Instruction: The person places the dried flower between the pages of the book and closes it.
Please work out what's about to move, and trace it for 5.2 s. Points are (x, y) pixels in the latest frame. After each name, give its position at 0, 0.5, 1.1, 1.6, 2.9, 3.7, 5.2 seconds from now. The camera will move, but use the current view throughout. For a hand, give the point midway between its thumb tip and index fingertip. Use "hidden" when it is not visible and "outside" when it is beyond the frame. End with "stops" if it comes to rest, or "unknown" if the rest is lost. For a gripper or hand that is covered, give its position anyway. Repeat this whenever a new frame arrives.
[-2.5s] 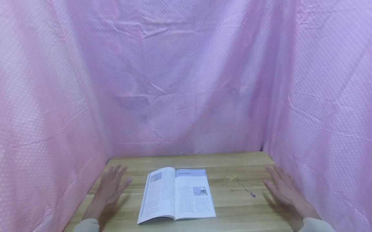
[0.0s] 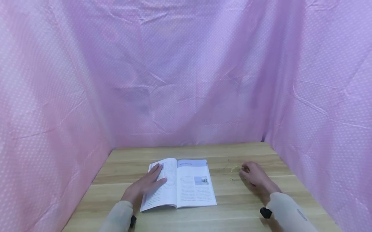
yellow dried flower sprig: (234, 169) (234, 169) (235, 168) (235, 167) (235, 167) (235, 164) (185, 175)
right hand: (241, 171) (238, 172) (239, 171) (240, 171) (241, 171) (237, 166) (188, 176)

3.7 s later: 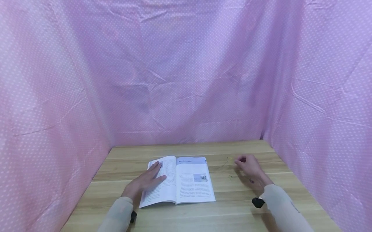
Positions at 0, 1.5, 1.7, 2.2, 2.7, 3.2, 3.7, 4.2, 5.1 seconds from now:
yellow dried flower sprig: (234, 162) (185, 172) stops
right hand: (235, 164) (187, 174) (186, 174) (186, 176) (185, 172) (189, 167) (199, 160) stops

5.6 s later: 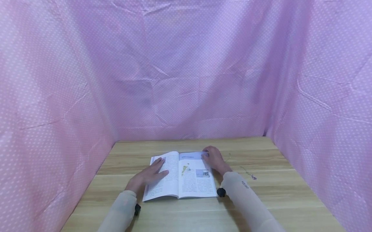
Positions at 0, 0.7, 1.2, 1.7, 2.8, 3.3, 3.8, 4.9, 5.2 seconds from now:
right hand: (201, 155) (202, 154) (198, 155) (200, 158) (197, 165) (190, 166) (181, 171) (171, 183) (172, 186)

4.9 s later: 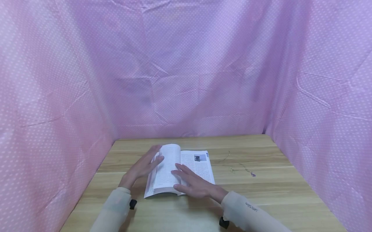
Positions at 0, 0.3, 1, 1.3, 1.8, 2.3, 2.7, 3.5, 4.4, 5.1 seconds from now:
left hand: (159, 152) (163, 159) (165, 166) unknown
right hand: (171, 180) (172, 184) (182, 182) (194, 174) (218, 167) (234, 164) (242, 165) (243, 169) (246, 169) (249, 170)

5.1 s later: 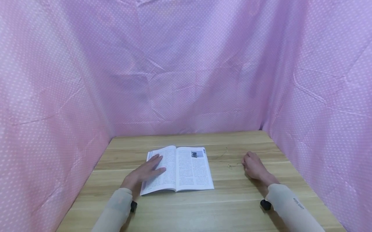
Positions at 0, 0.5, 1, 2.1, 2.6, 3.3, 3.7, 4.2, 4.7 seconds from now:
purple dried flower with thin stem: hidden hidden hidden (240, 157) (240, 159) (240, 158) (237, 157) (227, 154) (213, 155)
right hand: (246, 166) (245, 162) (243, 165) (242, 162) (241, 162) (241, 159) (236, 156) (230, 154) (218, 156)

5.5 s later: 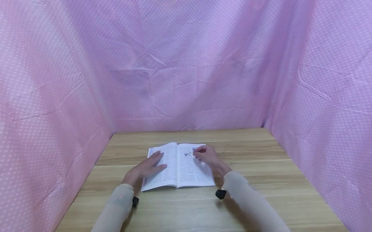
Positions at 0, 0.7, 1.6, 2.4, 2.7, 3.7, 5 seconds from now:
right hand: (192, 155) (191, 158) (187, 162) (199, 150) (199, 149) (197, 149) (198, 144)

